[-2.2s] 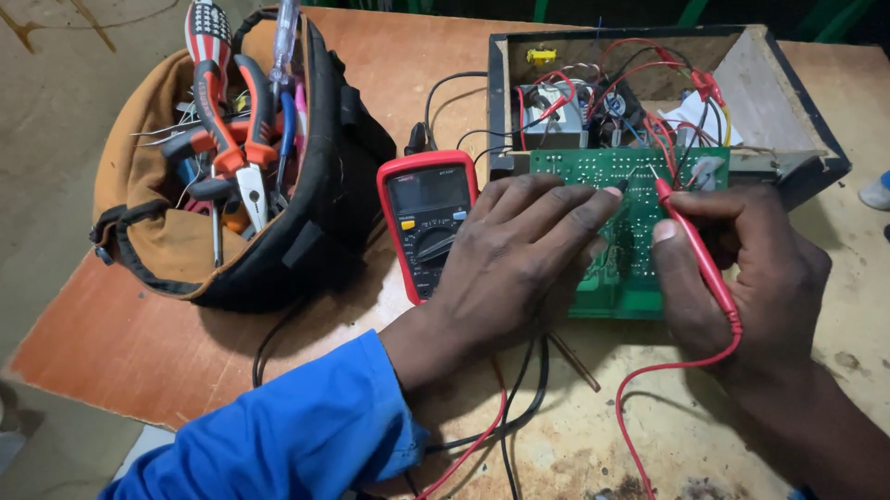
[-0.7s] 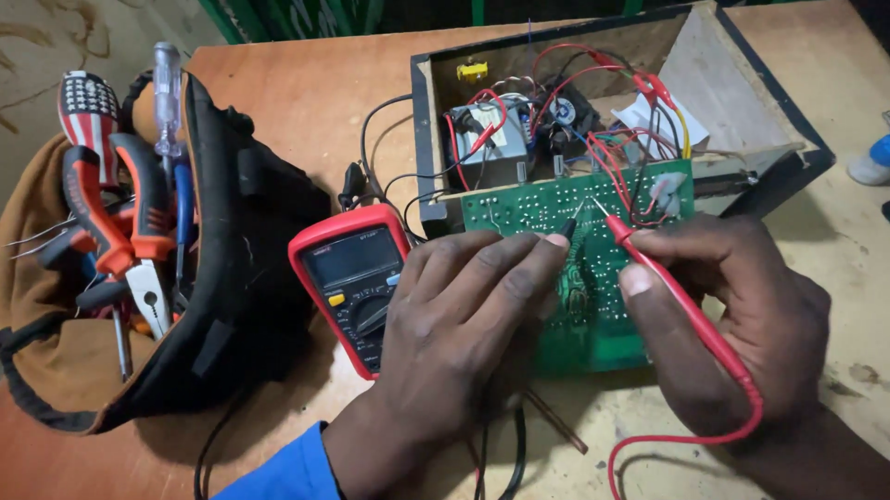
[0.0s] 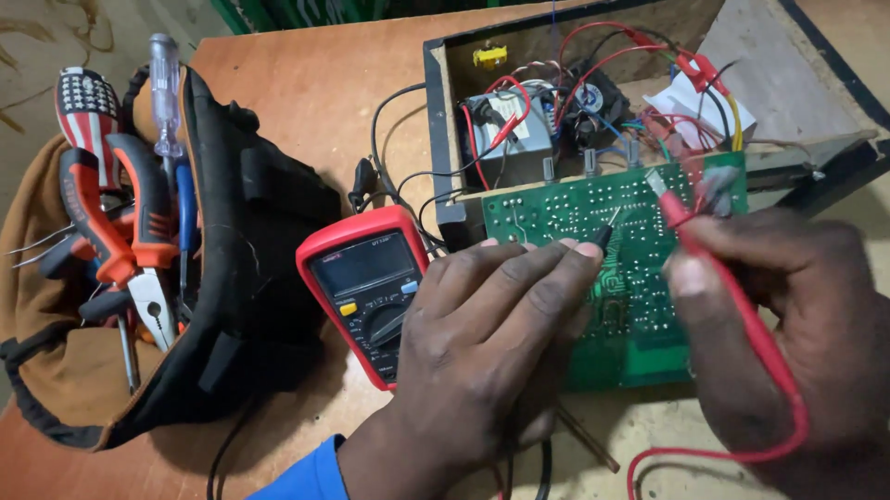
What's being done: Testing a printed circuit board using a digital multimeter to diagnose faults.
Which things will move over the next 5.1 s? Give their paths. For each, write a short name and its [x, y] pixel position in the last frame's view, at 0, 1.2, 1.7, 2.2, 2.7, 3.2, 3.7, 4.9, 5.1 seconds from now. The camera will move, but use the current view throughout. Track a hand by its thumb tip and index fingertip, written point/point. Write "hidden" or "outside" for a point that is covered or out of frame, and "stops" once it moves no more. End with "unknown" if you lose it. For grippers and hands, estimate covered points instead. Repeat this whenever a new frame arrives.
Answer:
red multimeter probe: [726, 285] [774, 282] [830, 265] [861, 235] [843, 239] [826, 259] [839, 256] [822, 276] [843, 282]
black multimeter probe: [577, 271] [571, 278] [552, 295] [538, 292] [544, 293] [559, 302] [546, 303] [548, 300] [546, 291]
green printed circuit board: [623, 278] [623, 275] [643, 288] [653, 311] [638, 308] [629, 312] [633, 333] [634, 322] [632, 299]
left hand: [578, 310]/[594, 254] [576, 311]/[587, 255] [558, 324]/[567, 260] [544, 322]/[552, 253] [549, 327]/[562, 259] [567, 326]/[582, 268] [567, 308]/[573, 262] [561, 317]/[571, 264] [558, 312]/[566, 253]
right hand: [687, 269]/[715, 222] [727, 251]/[723, 205] [709, 210]/[786, 182] [720, 224]/[805, 189] [714, 216]/[796, 187] [721, 207]/[791, 187] [831, 196]/[807, 176] [736, 216]/[774, 176] [754, 215]/[791, 166]

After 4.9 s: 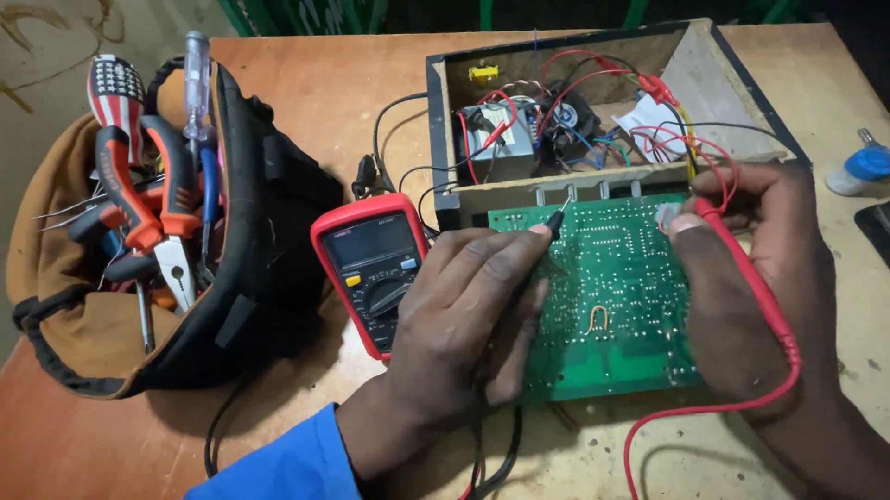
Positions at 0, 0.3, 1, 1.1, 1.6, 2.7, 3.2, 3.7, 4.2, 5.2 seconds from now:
red multimeter probe: [741, 264] [754, 266] [851, 215] [807, 286] [695, 283] [675, 271] [674, 271] [674, 274] [680, 278] [666, 279]
black multimeter probe: [530, 269] [529, 261] [535, 273] [534, 276] [523, 279] [532, 276] [530, 291] [528, 299] [528, 305] [521, 297]
green printed circuit board: [598, 297] [597, 277] stops
left hand: [540, 283]/[549, 240] [538, 279]/[545, 231] [551, 285]/[553, 248] [550, 280]/[550, 253] [543, 275]/[545, 241] [548, 283]/[552, 246] [553, 291]/[552, 255] [559, 295]/[554, 268] [560, 298]/[558, 273] [549, 294]/[551, 267]
right hand: [679, 215]/[708, 185] [691, 213]/[719, 177] [861, 278]/[806, 229] [772, 278]/[760, 224] [622, 233]/[639, 212] [622, 243]/[625, 206] [624, 244]/[623, 209] [622, 245]/[619, 213] [627, 249]/[627, 219] [618, 251]/[619, 216]

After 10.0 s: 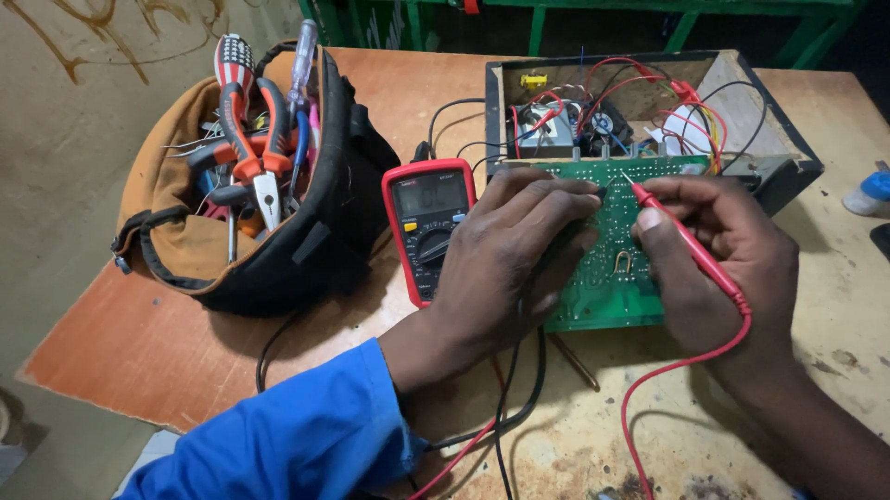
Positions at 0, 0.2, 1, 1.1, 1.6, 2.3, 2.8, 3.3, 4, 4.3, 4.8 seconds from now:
red multimeter probe: [688, 239] [685, 237] [687, 239] [688, 239] [685, 247] [827, 169] [849, 156] [880, 162] [766, 213] stops
black multimeter probe: [566, 236] [566, 231] [567, 231] [568, 231] [566, 237] [595, 217] [613, 199] [622, 213] [599, 234] [603, 218] [604, 218]
green printed circuit board: [620, 243] [620, 243] [620, 243] [620, 243] [620, 243] [674, 220] [693, 220] [680, 243] [650, 240] stops
left hand: [594, 233]/[596, 210] [592, 224]/[592, 202] [593, 225]/[593, 206] [593, 226]/[594, 207] [594, 234]/[591, 215] [634, 211]/[638, 179] [645, 189]/[654, 166] [664, 197]/[671, 178] [645, 224]/[644, 210] [647, 222]/[639, 197] [641, 222]/[641, 201]
right hand: [647, 214]/[648, 188] [645, 213]/[651, 184] [644, 214]/[646, 185] [647, 216]/[647, 187] [645, 219]/[643, 194] [782, 136]/[791, 121] [787, 143]/[822, 115] outside [725, 204]/[696, 181] [725, 198]/[695, 179] [721, 191]/[701, 180]

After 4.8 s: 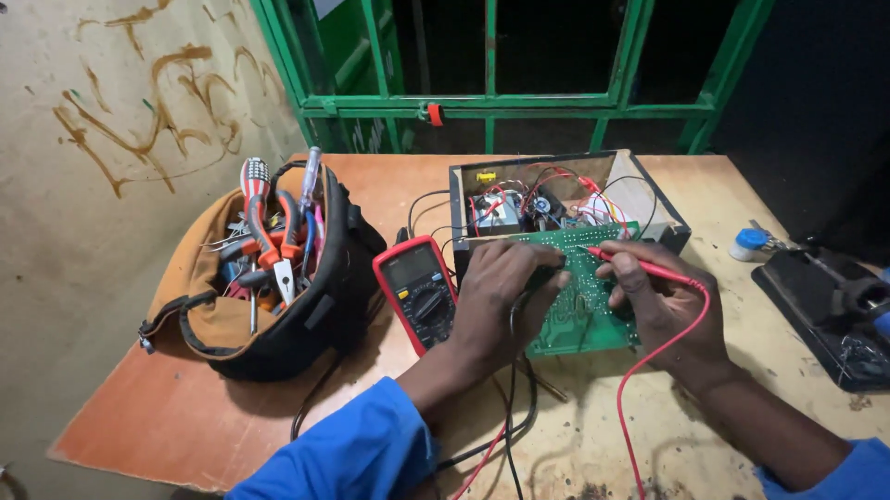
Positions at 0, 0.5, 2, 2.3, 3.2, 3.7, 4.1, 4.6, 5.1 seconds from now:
red multimeter probe: [647, 267] [642, 269] [629, 278] [623, 282] [612, 292] stops
black multimeter probe: [538, 278] [539, 280] [536, 297] [534, 286] [538, 291] stops
right hand: [615, 253]/[604, 246] [614, 257]/[600, 247] [610, 272]/[604, 252] [602, 274]/[593, 253] [590, 287]/[590, 261] stops

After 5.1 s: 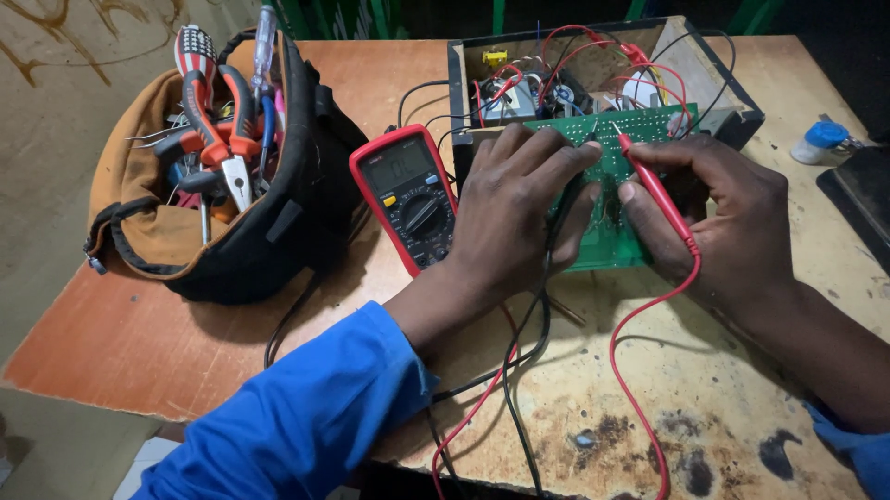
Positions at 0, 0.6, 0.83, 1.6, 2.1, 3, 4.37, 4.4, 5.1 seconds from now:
red multimeter probe: [659, 190] [660, 191] [660, 191] [706, 164] [705, 158] [699, 158] [695, 150] stops
left hand: [595, 188]/[596, 155] [595, 188]/[597, 153] [595, 188]/[597, 154] [597, 174]/[597, 152] [609, 205]/[596, 212] [616, 206]/[598, 217] stops
right hand: [628, 188]/[631, 148] [627, 189]/[631, 147] [627, 190]/[632, 148] [657, 158]/[654, 141] [670, 163]/[657, 193] [665, 157]/[651, 187] [659, 160]/[651, 179] stops

